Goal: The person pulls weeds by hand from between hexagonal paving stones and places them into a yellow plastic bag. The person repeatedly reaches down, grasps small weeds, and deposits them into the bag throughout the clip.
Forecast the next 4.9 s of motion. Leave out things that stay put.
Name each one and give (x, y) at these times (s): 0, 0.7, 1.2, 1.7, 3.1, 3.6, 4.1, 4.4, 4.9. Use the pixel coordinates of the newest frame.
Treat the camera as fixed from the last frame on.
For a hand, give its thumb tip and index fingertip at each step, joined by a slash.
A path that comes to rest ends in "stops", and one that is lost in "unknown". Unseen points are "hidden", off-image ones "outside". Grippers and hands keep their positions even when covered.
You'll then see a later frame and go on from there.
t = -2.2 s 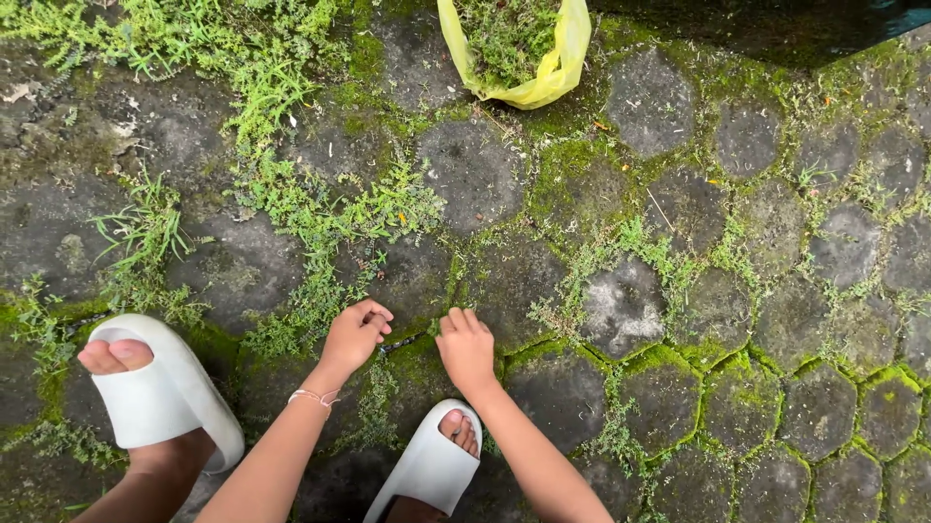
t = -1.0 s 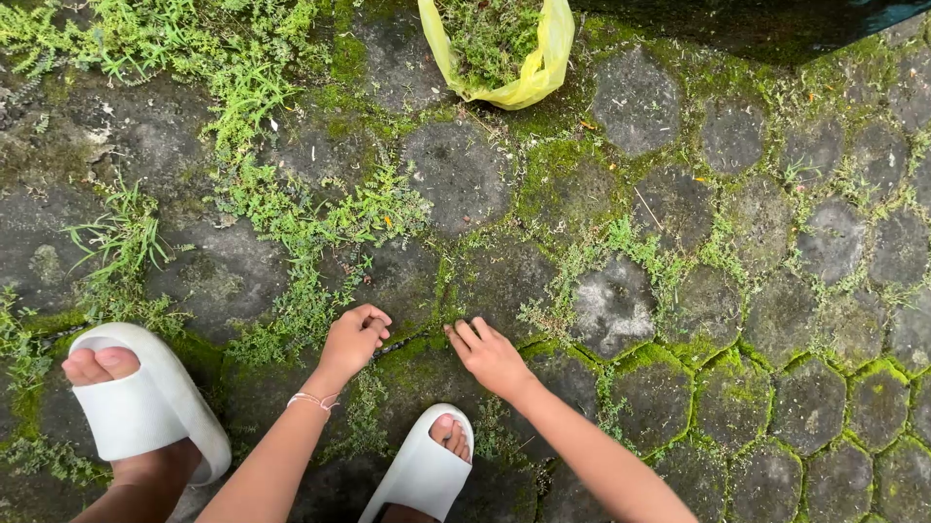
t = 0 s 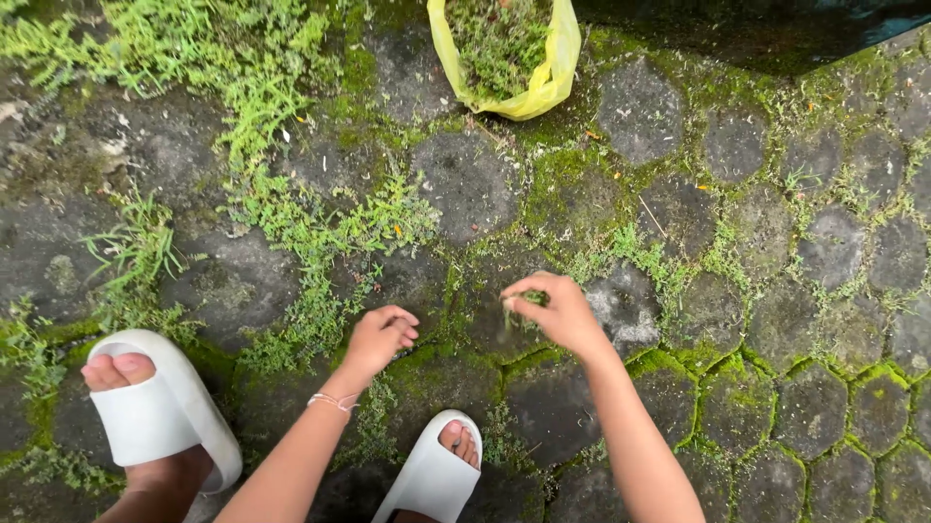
small weed tuft: (529, 301) (487, 186) hidden hidden hidden hidden hidden hidden hidden
left hand: (403, 323)/(416, 323) (424, 206)/(441, 207) (346, 255)/(365, 248) (336, 272)/(350, 267) (248, 336)/(250, 323) (266, 349)/(269, 339) (212, 312)/(218, 304) (216, 317)/(224, 310) (220, 326)/(230, 317)
right hand: (514, 300)/(507, 294) (468, 191)/(467, 182) (511, 118)/(514, 151) (465, 219)/(460, 213) (355, 341)/(347, 327) (296, 346)/(268, 327) (237, 384)/(276, 342) (265, 363)/(286, 342) (271, 356)/(277, 353)

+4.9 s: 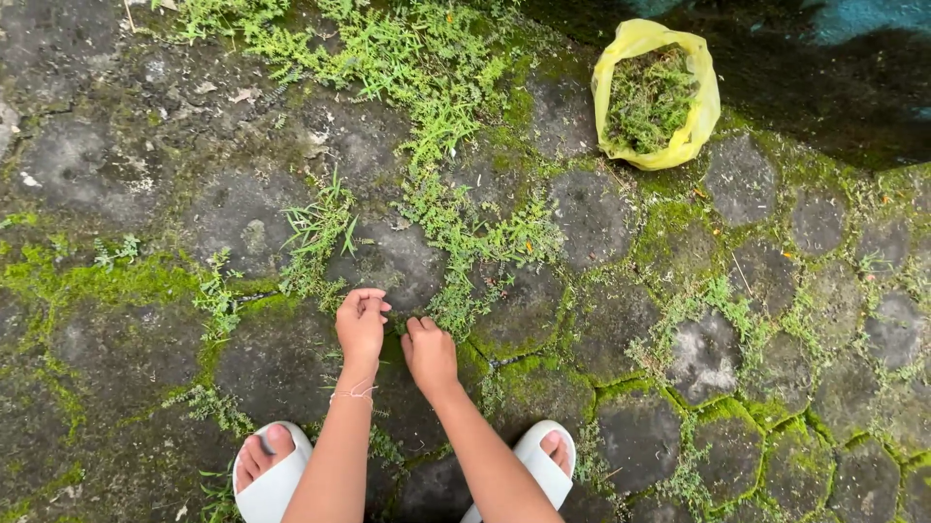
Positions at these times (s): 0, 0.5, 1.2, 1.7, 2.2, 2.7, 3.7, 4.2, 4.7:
bunch of green weeds: (422, 318) (422, 321) (448, 319) (453, 294) (436, 288) (450, 296) (429, 313) stops
left hand: (376, 301)/(384, 296) (371, 303)/(379, 297) (451, 329)/(451, 314) (453, 308)/(445, 293) (442, 297)/(423, 289) (458, 308)/(443, 295) (429, 323)/(421, 305) (441, 328)/(430, 315) (438, 314)/(429, 310)
right hand: (407, 337)/(411, 335) (418, 333)/(425, 334) (449, 311)/(455, 320) (441, 341)/(460, 314) (453, 329)/(455, 322) (454, 327)/(458, 319) (449, 327)/(448, 304) (443, 333)/(452, 317) (447, 323)/(447, 310)

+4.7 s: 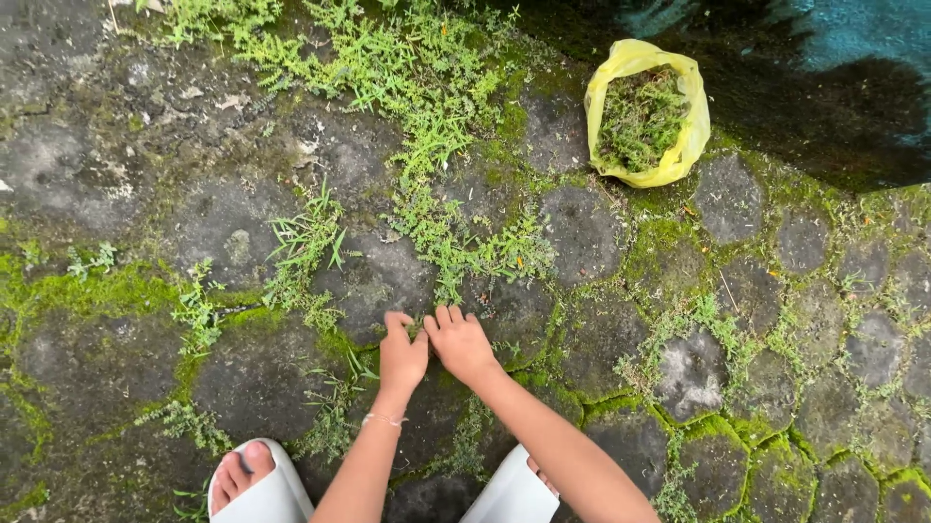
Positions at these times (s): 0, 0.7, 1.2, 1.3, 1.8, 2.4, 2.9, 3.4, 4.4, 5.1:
bunch of green weeds: (415, 330) (423, 337) (415, 334) (415, 333) (417, 345) (419, 350) (419, 352) (437, 370) (404, 347) (390, 335)
left hand: (425, 332)/(415, 326) (423, 344)/(419, 334) (424, 336)/(427, 341) (424, 334)/(428, 343) (429, 346)/(431, 350) (426, 346)/(431, 350) (429, 349)/(433, 351) (448, 365)/(455, 368) (400, 329)/(411, 342) (372, 312)/(378, 333)
right hand: (435, 339)/(435, 325) (441, 355)/(449, 320) (440, 348)/(438, 331) (443, 348)/(438, 333) (444, 353)/(438, 338) (446, 356)/(437, 335) (445, 353)/(439, 339) (466, 365)/(455, 359) (459, 349)/(455, 339) (450, 344)/(455, 346)

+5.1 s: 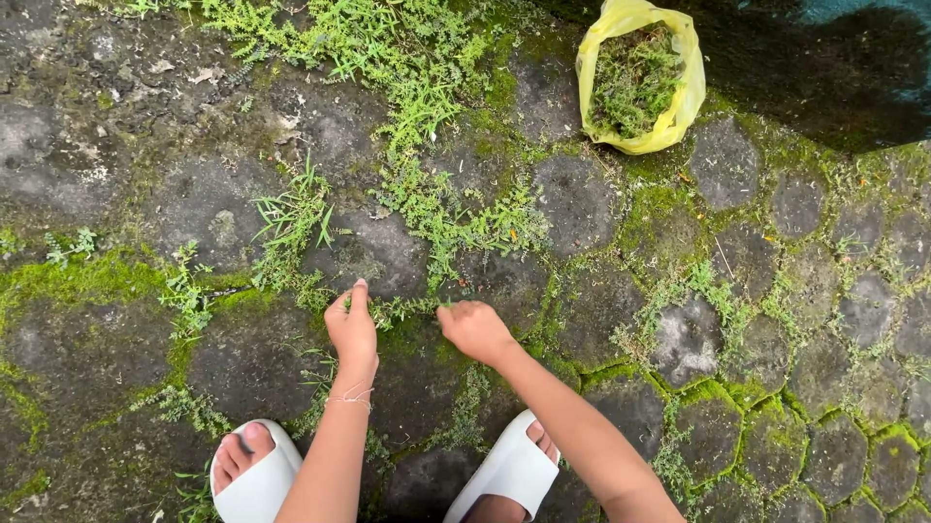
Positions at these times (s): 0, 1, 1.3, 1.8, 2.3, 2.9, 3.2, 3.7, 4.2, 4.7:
bunch of green weeds: (384, 311) (374, 308) (374, 310) (372, 309) (378, 307) (370, 308) (368, 308) (369, 308) (360, 312) (358, 308)
left hand: (364, 289)/(372, 309) (352, 288)/(364, 307) (354, 290)/(364, 309) (354, 291)/(362, 307) (358, 287)/(367, 309) (352, 289)/(360, 307) (350, 288)/(358, 309) (350, 290)/(358, 309) (338, 292)/(349, 312) (339, 290)/(348, 311)
right hand: (445, 318)/(450, 321) (434, 311)/(432, 309) (439, 310)/(438, 313) (438, 316)/(450, 327) (445, 289)/(456, 308) (436, 316)/(428, 301) (435, 309)/(428, 310) (460, 260)/(447, 268) (435, 286)/(438, 281) (472, 248)/(468, 266)

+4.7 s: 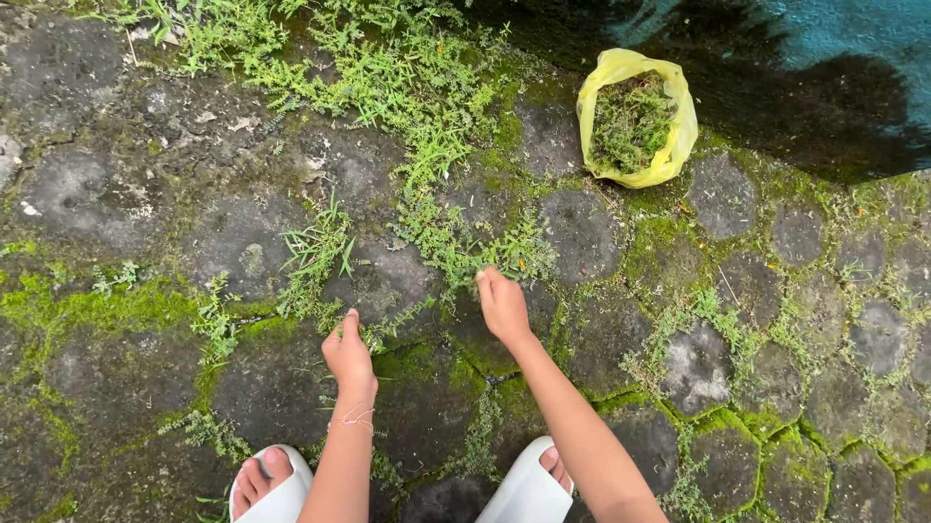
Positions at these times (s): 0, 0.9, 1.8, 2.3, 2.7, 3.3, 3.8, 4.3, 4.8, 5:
bunch of green weeds: (374, 334) (374, 335) (373, 336) (374, 335) (379, 336) (387, 322) (400, 297) (413, 269) (427, 239) (459, 250)
left hand: (356, 317)/(365, 337) (356, 318)/(367, 336) (356, 318)/(366, 338) (352, 318)/(364, 338) (360, 317)/(368, 330) (380, 304)/(401, 308) (385, 291)/(404, 295) (425, 193)/(457, 198) (415, 221)/(452, 225) (426, 223)/(464, 222)
right hand: (481, 276)/(478, 293) (485, 273)/(476, 286) (487, 278)/(484, 288) (459, 291)/(461, 298) (548, 249)/(532, 251) (387, 329)/(381, 314) (395, 314)/(372, 264) (402, 213)/(399, 209) (418, 246)/(402, 239) (472, 246)/(450, 241)

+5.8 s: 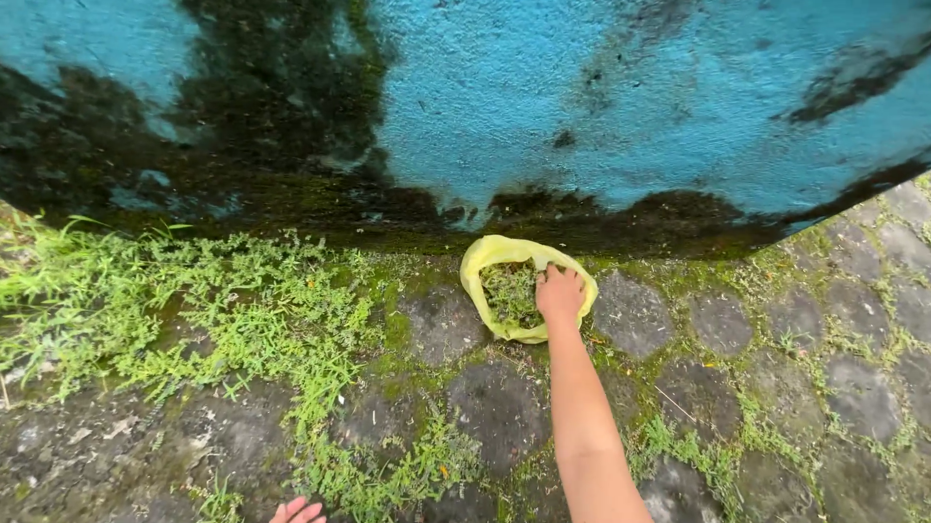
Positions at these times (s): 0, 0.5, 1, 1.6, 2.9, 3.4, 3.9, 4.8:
leafy weed sprig: hidden hidden (386, 483) (370, 472) (440, 416) hidden hidden hidden
right hand: (543, 277)/(551, 266) (492, 334)/(491, 315) (383, 502)/(382, 461) (369, 494)/(365, 487) (441, 425)/(442, 426) (383, 517)/(370, 470) (393, 481)/(393, 472) (401, 453)/(388, 425)

